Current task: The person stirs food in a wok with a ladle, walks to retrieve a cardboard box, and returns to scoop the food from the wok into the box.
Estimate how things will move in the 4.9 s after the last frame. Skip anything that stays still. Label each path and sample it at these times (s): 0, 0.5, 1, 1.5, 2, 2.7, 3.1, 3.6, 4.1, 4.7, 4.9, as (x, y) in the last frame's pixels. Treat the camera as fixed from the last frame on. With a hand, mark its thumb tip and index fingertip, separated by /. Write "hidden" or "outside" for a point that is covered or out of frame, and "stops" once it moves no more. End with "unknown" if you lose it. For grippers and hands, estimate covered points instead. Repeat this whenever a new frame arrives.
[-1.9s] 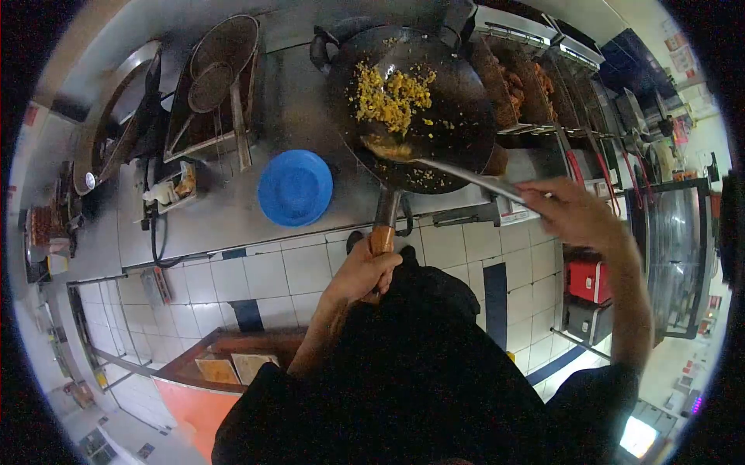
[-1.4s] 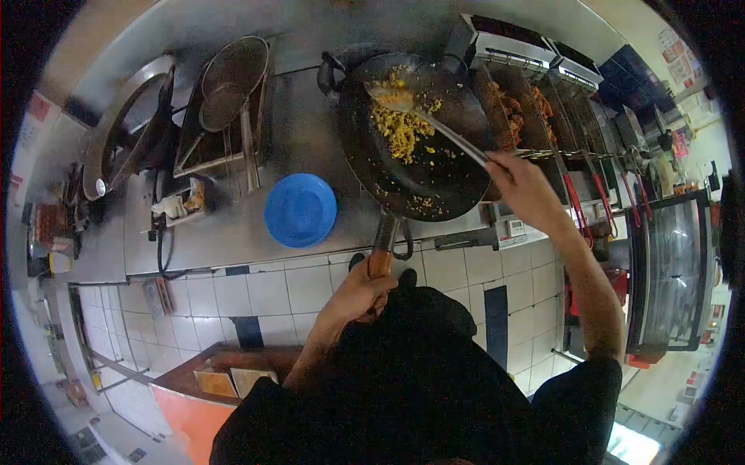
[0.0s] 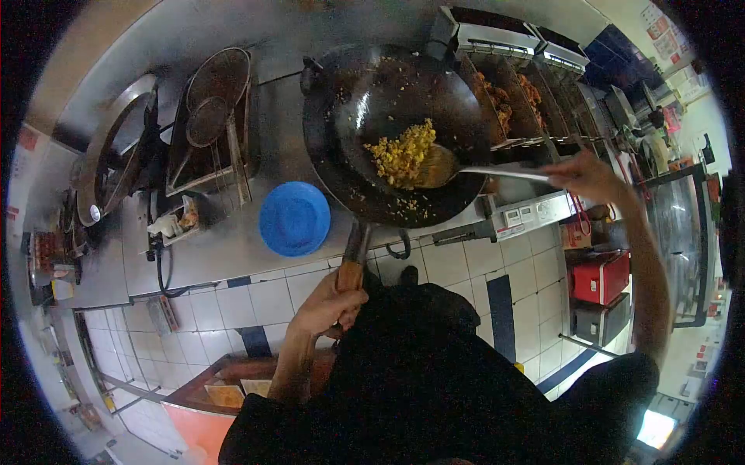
black wok with wooden handle: (396, 136) (432, 142) (439, 147) (414, 137) (414, 141) (416, 142) (409, 142) (401, 141) (407, 145) (421, 150) (422, 151)
long metal ladle: (471, 170) (448, 134) (456, 144) (518, 161) (541, 204) (527, 210) (551, 199) (479, 206) (430, 173) (474, 158) (484, 183)
left hand: (369, 296)/(361, 286) (393, 307)/(386, 295) (400, 308)/(392, 295) (386, 285)/(377, 276) (383, 279)/(373, 270) (382, 281)/(372, 275) (381, 283)/(374, 274) (377, 289)/(370, 278) (381, 292)/(373, 283) (376, 298)/(367, 291) (372, 299)/(365, 290)
right hand: (554, 179)/(551, 170) (517, 182)/(517, 182) (520, 188)/(518, 187) (565, 218)/(565, 220) (572, 253)/(575, 250) (558, 252)/(560, 236) (577, 256)/(579, 247) (544, 224)/(541, 217) (500, 215)/(492, 215) (524, 205)/(520, 200) (542, 219)/(539, 208)

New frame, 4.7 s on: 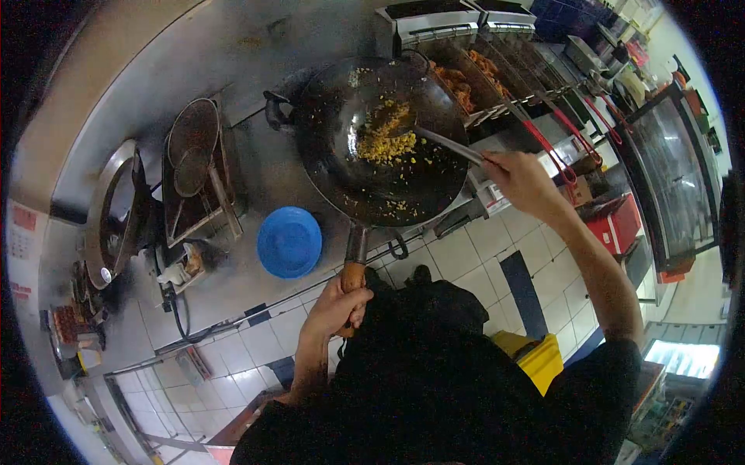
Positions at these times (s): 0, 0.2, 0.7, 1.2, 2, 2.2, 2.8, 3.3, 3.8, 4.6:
black wok with wooden handle: (381, 143) (382, 145) (385, 156) (395, 158) (376, 136) (358, 133) (355, 131) (357, 132) (358, 133) (344, 136)
long metal ladle: (431, 136) (449, 157) (476, 165) (422, 154) (451, 139) (476, 142) (501, 163) (498, 162) (496, 156) (450, 144)
left hand: (373, 292)/(364, 288) (370, 294)/(362, 287) (357, 313)/(349, 303) (377, 313)/(369, 298) (375, 282)/(367, 277) (361, 271)/(353, 265) (353, 266)/(347, 258) (352, 264)/(348, 257) (353, 265)/(346, 258) (356, 264)/(349, 264)
right hand: (492, 166)/(488, 163) (515, 174)/(511, 165) (545, 163)/(540, 154) (493, 175)/(489, 164) (516, 174)/(513, 166) (537, 181)/(534, 173) (549, 196)/(545, 179) (547, 191)/(537, 177) (542, 194)/(537, 178) (529, 135)/(529, 132)

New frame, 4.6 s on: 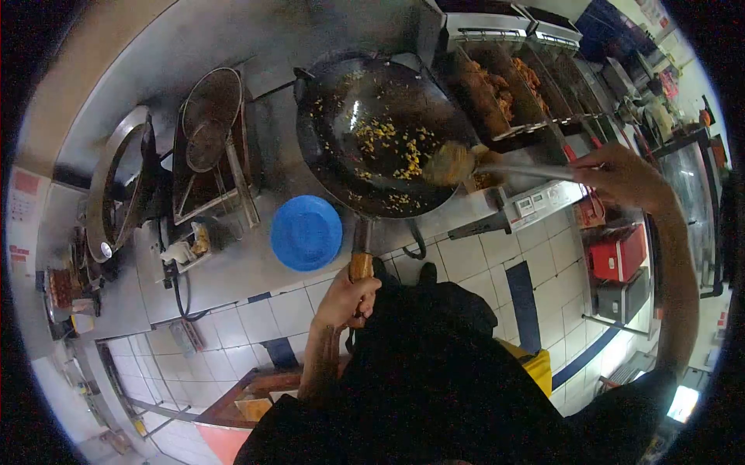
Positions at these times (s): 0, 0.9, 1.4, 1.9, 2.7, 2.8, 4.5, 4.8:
black wok with wooden handle: (382, 139) (374, 141) (376, 143) (395, 147) (411, 137) (410, 138) (397, 141) (398, 138)
long metal ladle: (495, 169) (397, 175) (450, 194) (489, 148) (471, 133) (474, 129) (444, 150) (418, 132)
left hand: (379, 280)/(371, 277) (374, 285)/(367, 279) (374, 283)/(366, 279) (375, 285)/(368, 280) (406, 279)/(396, 271) (410, 278)/(399, 270) (403, 283)/(393, 276) (408, 281)/(399, 279)
right hand: (577, 179)/(576, 172) (473, 193)/(470, 197) (529, 190)/(529, 195) (540, 153)/(540, 145) (512, 155)/(493, 138) (521, 152)/(502, 136) (514, 165)/(508, 164) (481, 157)/(479, 165)

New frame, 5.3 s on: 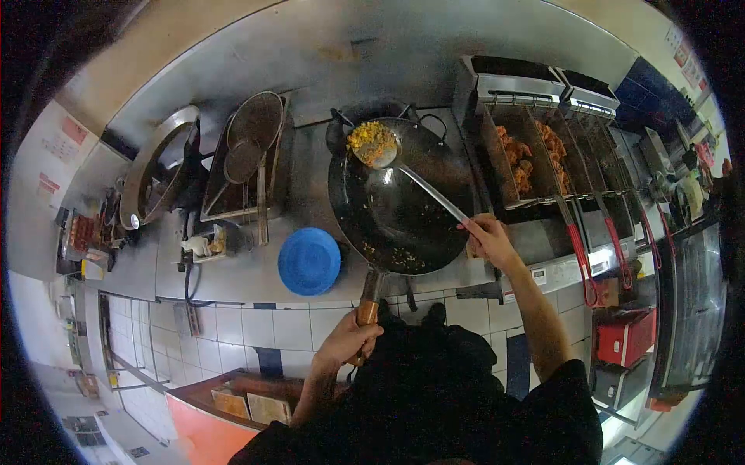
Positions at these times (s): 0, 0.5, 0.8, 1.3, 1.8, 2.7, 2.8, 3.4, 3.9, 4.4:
black wok with wooden handle: (402, 195) (410, 187) (417, 187) (412, 185) (411, 189) (398, 193) (395, 191) stops
long metal ladle: (414, 178) (461, 200) (509, 239) (533, 264) (524, 263) (500, 235) (489, 231) (452, 210) (447, 237) (421, 223)
left hand: (382, 330)/(376, 325) (386, 318)/(380, 313) (385, 312)/(380, 302) (378, 312)/(372, 305) (377, 313)/(370, 304) (374, 315)/(369, 307) stops
right hand: (467, 221)/(461, 230) (509, 254)/(501, 262) (546, 299)/(537, 305) (561, 322)/(565, 322) (557, 316)/(563, 303) (550, 283)/(553, 283) (535, 273)/(538, 268) (510, 224)/(514, 229) (521, 248)/(526, 255) (483, 250)/(479, 261)

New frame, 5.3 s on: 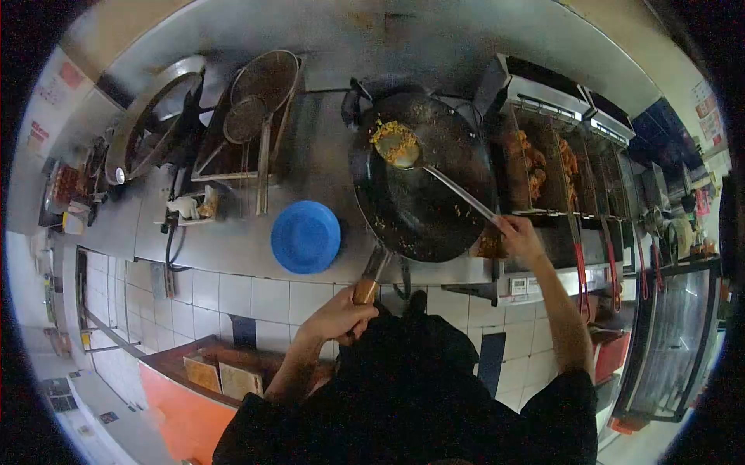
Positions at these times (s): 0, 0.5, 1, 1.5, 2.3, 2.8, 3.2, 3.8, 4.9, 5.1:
black wok with wooden handle: (421, 178) (425, 179) (431, 179) (431, 172) (412, 117) (391, 93) (402, 94) stops
long metal ladle: (439, 177) (438, 163) (510, 192) (533, 275) (540, 274) (432, 112) (414, 129) stops
brown cardboard takeout box: (490, 243) (490, 243) (490, 243) (490, 243) (490, 243) (490, 243) (490, 243) (493, 242) (499, 345) (529, 367)
left hand: (376, 312)/(374, 300) (380, 313)/(374, 303) (381, 305)/(377, 295) (379, 294)/(376, 284) (386, 238)/(385, 231) (393, 180)/(388, 183) (383, 171)/(398, 187) (490, 230)/(479, 230) (474, 342)/(508, 315) (498, 367)/(526, 343)
right hand: (497, 220)/(494, 224) (490, 215)/(483, 217) (548, 266)/(540, 278) (558, 331)/(565, 320) (559, 345)/(550, 342) (461, 157)/(458, 159) (463, 203)/(460, 200) (488, 260)/(488, 264) (468, 352)/(482, 341) (521, 375)/(524, 363)

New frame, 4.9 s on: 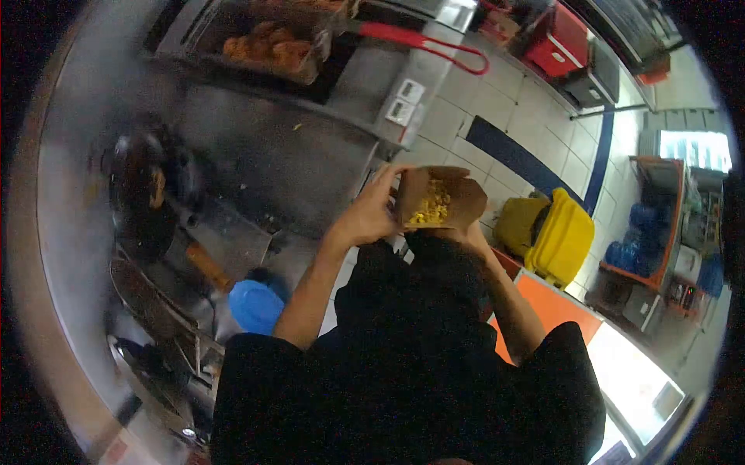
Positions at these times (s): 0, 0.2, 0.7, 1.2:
brown cardboard takeout box: (438, 199) (484, 180) (598, 160) (648, 124)
left hand: (411, 232)/(406, 167) (466, 214)/(464, 155) (608, 168)/(602, 129) (654, 114)/(648, 103)
right hand: (427, 232)/(430, 202) (497, 197)/(489, 173) (598, 177)/(599, 159) (655, 125)/(655, 128)

